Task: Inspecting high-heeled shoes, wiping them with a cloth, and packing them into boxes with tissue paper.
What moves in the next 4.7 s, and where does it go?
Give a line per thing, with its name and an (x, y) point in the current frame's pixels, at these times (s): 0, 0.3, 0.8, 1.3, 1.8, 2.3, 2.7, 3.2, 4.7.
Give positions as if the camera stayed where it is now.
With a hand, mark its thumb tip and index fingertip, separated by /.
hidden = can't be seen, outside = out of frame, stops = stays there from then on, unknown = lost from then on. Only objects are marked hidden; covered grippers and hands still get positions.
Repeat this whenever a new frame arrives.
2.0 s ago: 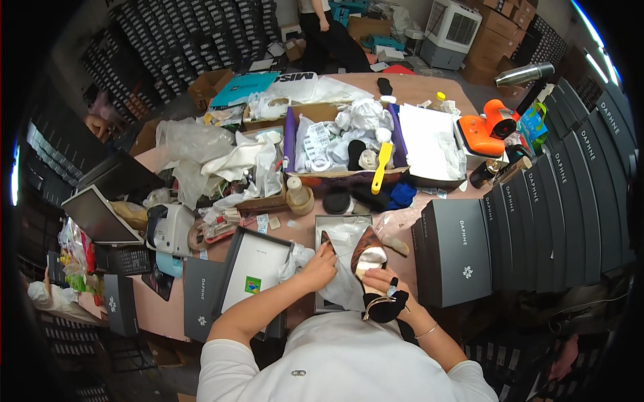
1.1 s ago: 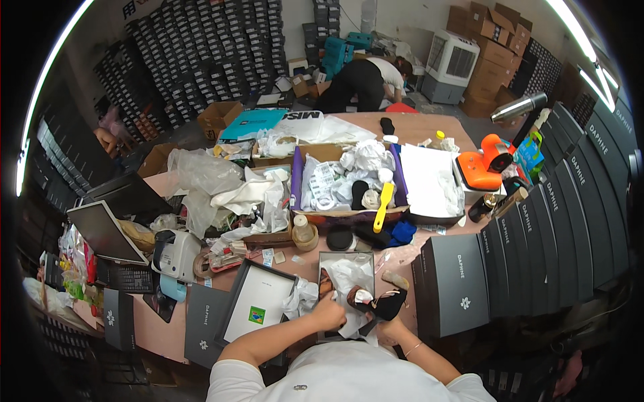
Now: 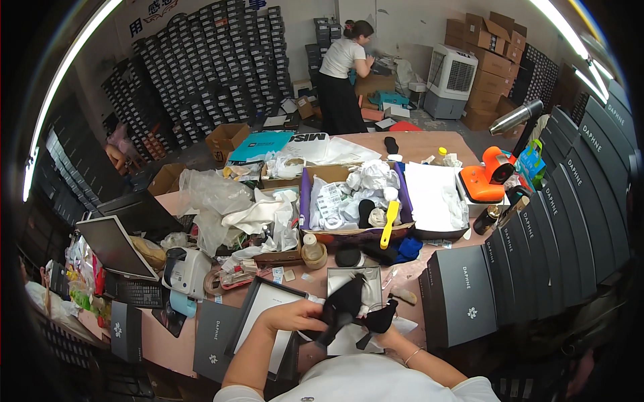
black high-heeled shoe with patterned toe: (378, 320) (373, 296) (362, 298) (361, 311) (361, 308) (374, 302) (369, 315) (356, 295) (356, 295)
black high-heeled shoe with patterned toe: (340, 310) (315, 311) (320, 312) (329, 316) (328, 314) (343, 309) (352, 294) (332, 291) (354, 323)
black cloth: (378, 252) (378, 252) (378, 252) (378, 252) (378, 252) (378, 252) (378, 252) (374, 253) (408, 272)
left hand: (323, 328)/(329, 322) (317, 313)/(323, 300) (319, 305)/(330, 300) (323, 306)/(336, 303) (327, 314)/(337, 309) (340, 325)/(348, 319) (346, 324)/(342, 312) (331, 299)/(334, 298) (346, 339)/(347, 326)
right hand: (367, 329)/(361, 322) (368, 303)/(365, 304) (369, 288)/(363, 301) (367, 294)/(354, 307) (363, 305)/(357, 317) (372, 323)/(376, 330) (359, 314)/(362, 322) (381, 255)/(385, 249) (387, 287)/(384, 271)

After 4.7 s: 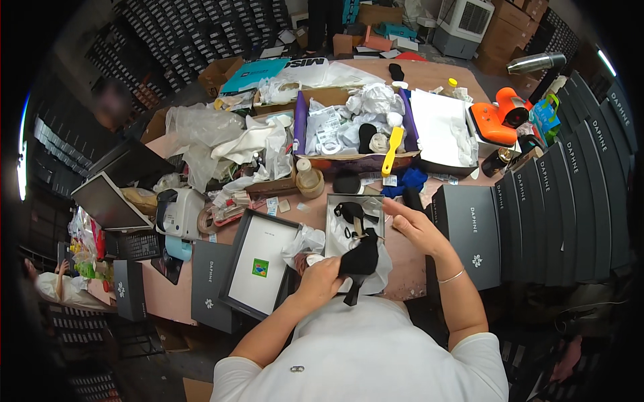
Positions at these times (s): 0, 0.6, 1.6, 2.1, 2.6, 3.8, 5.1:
black high-heeled shoe with patterned toe: (354, 221) (354, 221) (354, 221) (354, 221) hidden hidden (316, 234)
black high-heeled shoe with patterned toe: (352, 261) (393, 260) (359, 258) (352, 270) (340, 236) (352, 231) (425, 258)
white tissue shoe bag: (304, 244) (308, 249) (335, 211) (316, 229) (334, 224) (352, 226) (426, 255)
white tissue shoe bag: (374, 269) (374, 269) hidden hidden hidden hidden (347, 228)
left hand: (344, 278)/(345, 263) (296, 247)/(288, 235) (322, 261)/(318, 253) (311, 244)/(316, 231) (349, 285)/(361, 274) (349, 284)/(335, 256) (308, 226)/(323, 231)
right hand: (391, 221)/(387, 202) (407, 298)/(388, 267) (365, 267)/(358, 246) (370, 285)/(345, 260) (336, 273)/(339, 247) (386, 264)/(375, 264) (414, 276)/(409, 261)

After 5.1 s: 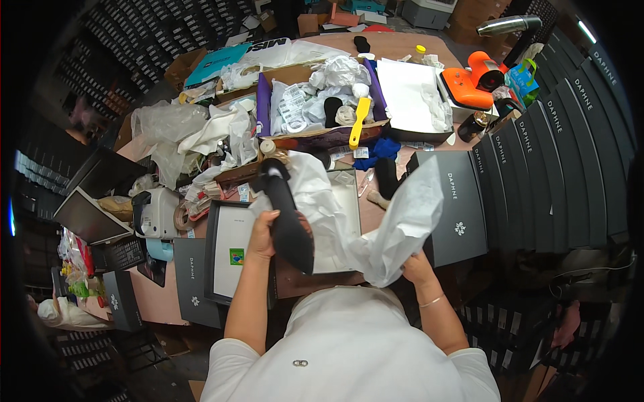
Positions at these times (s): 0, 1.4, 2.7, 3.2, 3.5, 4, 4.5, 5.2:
black high-heeled shoe with patterned toe: (286, 216) (305, 228) (355, 273) (393, 281) (378, 327) (405, 305) (384, 286) (375, 238)
black high-heeled shoe with patterned toe: (404, 229) (328, 257) hidden hidden hidden hidden hidden hidden
white tissue shoe bag: (404, 226) (300, 265) stops
white tissue shoe bag: (317, 206) (278, 223) (335, 230) (311, 255) (320, 276) (373, 295) (367, 286) (361, 220)
left hand: (276, 209)/(293, 212) (305, 252)/(298, 239) (325, 212)/(317, 210) (284, 252)/(281, 235) (317, 308)/(334, 291) (343, 312)/(353, 315) (332, 280)/(340, 264) (351, 307)/(371, 291)
right hand: (393, 249)/(387, 234) (313, 238)/(311, 208) (365, 281)/(360, 268) (439, 323)/(411, 305) (440, 334)/(407, 335) (444, 301)/(416, 307) (433, 291)/(405, 294) (394, 269)/(385, 252)

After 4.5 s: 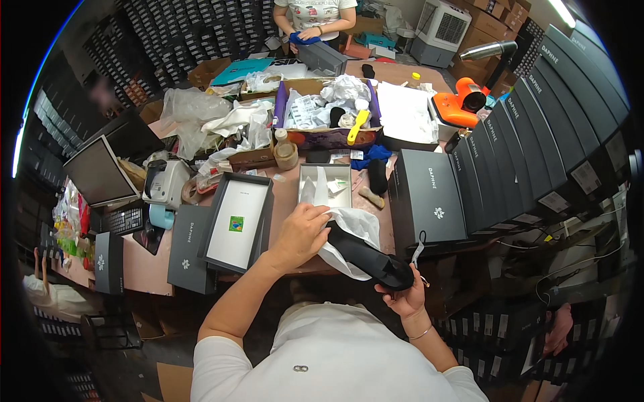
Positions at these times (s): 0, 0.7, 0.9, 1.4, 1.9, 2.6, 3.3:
black high-heeled shoe with patterned toe: (368, 258) (360, 200) (361, 198) (342, 203) (347, 200) (324, 209) (329, 210)
white tissue shoe bag: (352, 237) (351, 178) (349, 177) (348, 196) (351, 202) (326, 205) (328, 209)
left hand: (322, 229)/(330, 214) (336, 248)/(355, 226) (354, 242)/(371, 214) (312, 220)/(311, 190) (320, 221)/(326, 191) (275, 196)/(309, 211) (301, 203)/(308, 198)
right hand: (414, 263)/(388, 261) (377, 223)/(370, 212) (373, 210)/(363, 201) (341, 210)/(344, 191) (383, 207)/(386, 179) (322, 218)/(315, 206) (346, 237)/(354, 209)

